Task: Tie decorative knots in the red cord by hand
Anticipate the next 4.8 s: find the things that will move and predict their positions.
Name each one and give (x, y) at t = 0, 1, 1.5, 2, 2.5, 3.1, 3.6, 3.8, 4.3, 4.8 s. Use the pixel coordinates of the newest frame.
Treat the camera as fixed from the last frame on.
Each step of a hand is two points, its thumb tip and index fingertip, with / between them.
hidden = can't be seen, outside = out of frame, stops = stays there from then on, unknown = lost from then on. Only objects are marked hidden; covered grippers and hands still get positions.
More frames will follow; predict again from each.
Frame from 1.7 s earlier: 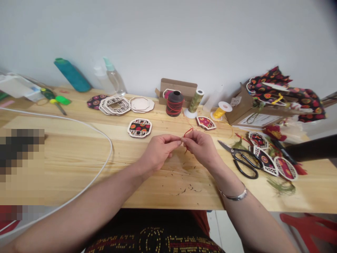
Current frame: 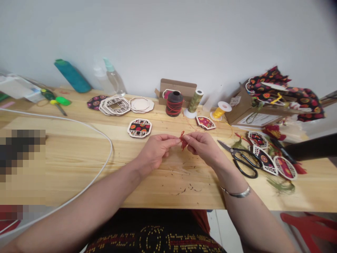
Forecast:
short red cord loop: (182, 138) (180, 134) (181, 134) (182, 135) (182, 135) (186, 134) (188, 132) (188, 134) (187, 135) (185, 134)
left hand: (183, 140)/(182, 141) (179, 137)/(176, 138) (180, 137)/(178, 137) (180, 137)/(179, 138) (182, 139)/(182, 139) (183, 140)/(183, 142) (183, 140)/(183, 141) (185, 146)/(187, 146) (181, 145)/(184, 145) (182, 143)/(184, 134)
right hand: (182, 136)/(183, 147) (178, 148)/(176, 147) (186, 131)/(182, 139) (189, 132)/(188, 134) (178, 138)/(176, 138) (184, 136)/(184, 141) (187, 134)/(186, 138) (186, 134)/(187, 139) (184, 133)/(188, 140) (181, 137)/(183, 141)

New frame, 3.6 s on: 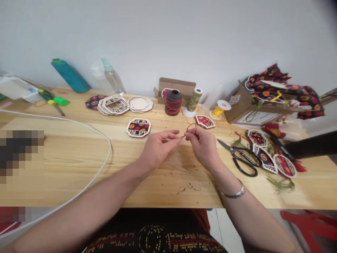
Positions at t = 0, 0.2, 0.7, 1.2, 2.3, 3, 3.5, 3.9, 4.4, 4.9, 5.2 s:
short red cord loop: (187, 131) (187, 133) (186, 134) (184, 133) (184, 140) (184, 137) (184, 138) (184, 139) (179, 137) stops
right hand: (186, 133)/(186, 137) (185, 133)/(186, 138) (183, 133)/(187, 139) (180, 136)/(182, 140) (180, 137)/(185, 141) (180, 137)/(183, 141) (179, 138)/(183, 142) (180, 137)/(182, 144) (184, 138)/(185, 144) (176, 146)/(177, 147) (178, 151)/(176, 155)

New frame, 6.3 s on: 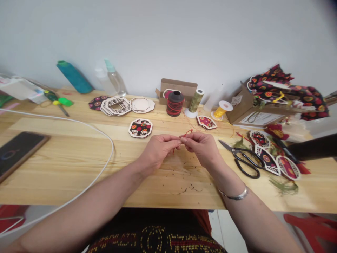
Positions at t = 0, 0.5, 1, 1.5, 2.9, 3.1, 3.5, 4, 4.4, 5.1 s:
short red cord loop: (185, 136) (186, 135) (188, 133) (188, 136) (186, 136) (186, 138) (181, 137) (180, 136) (182, 134) (182, 142)
left hand: (183, 141)/(183, 143) (185, 141)/(184, 145) (186, 143)/(186, 145) (184, 147)/(187, 150) (184, 142)/(185, 142) (184, 143)/(185, 143) (183, 140)/(183, 141) (181, 137)/(180, 139) (180, 136)/(179, 137) (183, 141)/(184, 142)
right hand: (180, 138)/(181, 141) (184, 137)/(185, 141) (187, 134)/(187, 139) (185, 134)/(187, 140) (181, 137)/(184, 141) (181, 138)/(184, 142) (184, 137)/(182, 142) (184, 138)/(186, 143) (179, 146)/(178, 150) (180, 137)/(181, 141)

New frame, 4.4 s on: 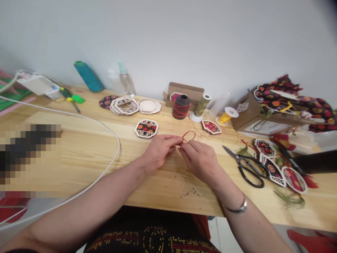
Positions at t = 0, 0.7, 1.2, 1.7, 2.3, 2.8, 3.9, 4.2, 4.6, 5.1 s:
short red cord loop: (187, 137) (187, 144) (190, 145) (189, 141) stops
left hand: (185, 139)/(184, 140) (188, 143)/(189, 145) (191, 145)/(191, 149) (189, 144)/(189, 147) (188, 142)/(186, 147) (188, 142)/(187, 147) (188, 149)/(190, 151) (179, 137)/(179, 129) (189, 144)/(192, 142) (188, 146)/(190, 148)
right hand: (184, 149)/(183, 152) (185, 140)/(185, 143) (188, 139)/(191, 146) (184, 143)/(183, 144) (186, 142)/(187, 145) (189, 141)/(188, 145) (189, 140)/(192, 143) (191, 139)/(194, 143) (190, 142)/(191, 146) (189, 144)/(191, 149)

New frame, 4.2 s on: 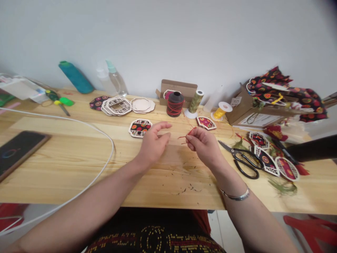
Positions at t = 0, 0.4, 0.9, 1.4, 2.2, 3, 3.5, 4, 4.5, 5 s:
left hand: (173, 135)/(174, 127) (183, 142)/(187, 139) (183, 143)/(185, 145) (182, 143)/(182, 144) (181, 139)/(181, 139) (180, 139)/(179, 139) (182, 142)/(184, 143) (183, 141)/(183, 144) (183, 141)/(183, 144) (183, 139)/(183, 141)
right hand: (186, 137)/(189, 140) (185, 139)/(186, 143) (184, 141)/(186, 146) (184, 141)/(183, 146) (182, 141)/(183, 145) (179, 148)/(176, 151) (179, 138)/(180, 140) (183, 134)/(182, 142) (182, 139)/(184, 142) (187, 136)/(187, 140)

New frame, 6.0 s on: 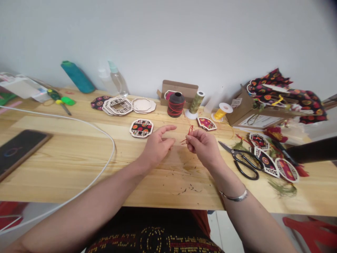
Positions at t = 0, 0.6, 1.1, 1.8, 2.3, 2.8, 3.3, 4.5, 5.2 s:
short red cord loop: (188, 136) (186, 137) (185, 138) (183, 138) (181, 138) (181, 135) (183, 136) (186, 137) (186, 135)
left hand: (178, 142)/(179, 130) (184, 143)/(187, 143) (183, 143)/(185, 144) (184, 141)/(184, 143) (182, 138)/(182, 139) (181, 138)/(180, 138) (183, 138)/(182, 138) (184, 141)/(184, 144) (184, 140)/(184, 143)
right hand: (185, 136)/(188, 140) (183, 139)/(185, 143) (181, 139)/(186, 143) (183, 140)/(184, 141) (186, 138)/(188, 143) (181, 147)/(179, 149) (188, 135)/(185, 141) (180, 140)/(180, 142) (185, 138)/(184, 142)

